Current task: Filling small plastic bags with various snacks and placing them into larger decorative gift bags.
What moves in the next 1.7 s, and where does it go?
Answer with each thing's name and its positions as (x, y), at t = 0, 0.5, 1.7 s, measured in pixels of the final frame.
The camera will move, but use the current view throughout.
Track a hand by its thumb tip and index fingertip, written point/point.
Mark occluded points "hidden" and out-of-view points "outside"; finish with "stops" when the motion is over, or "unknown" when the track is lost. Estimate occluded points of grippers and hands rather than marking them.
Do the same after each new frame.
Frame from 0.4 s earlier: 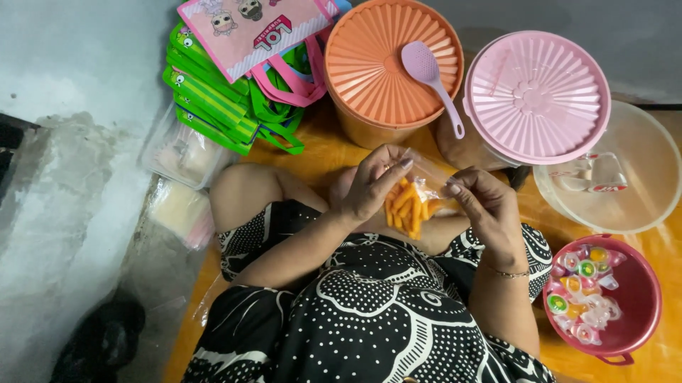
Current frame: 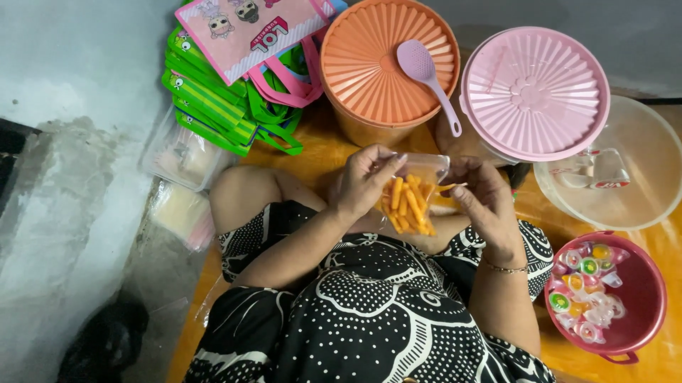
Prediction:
small clear bag of orange snack sticks: (410, 198) (392, 146) (323, 51)
left hand: (408, 156)/(407, 161) (395, 144)/(352, 110) (331, 71)/(296, 42)
right hand: (453, 188)/(451, 169) (416, 171)/(420, 158) (404, 201)/(398, 193)

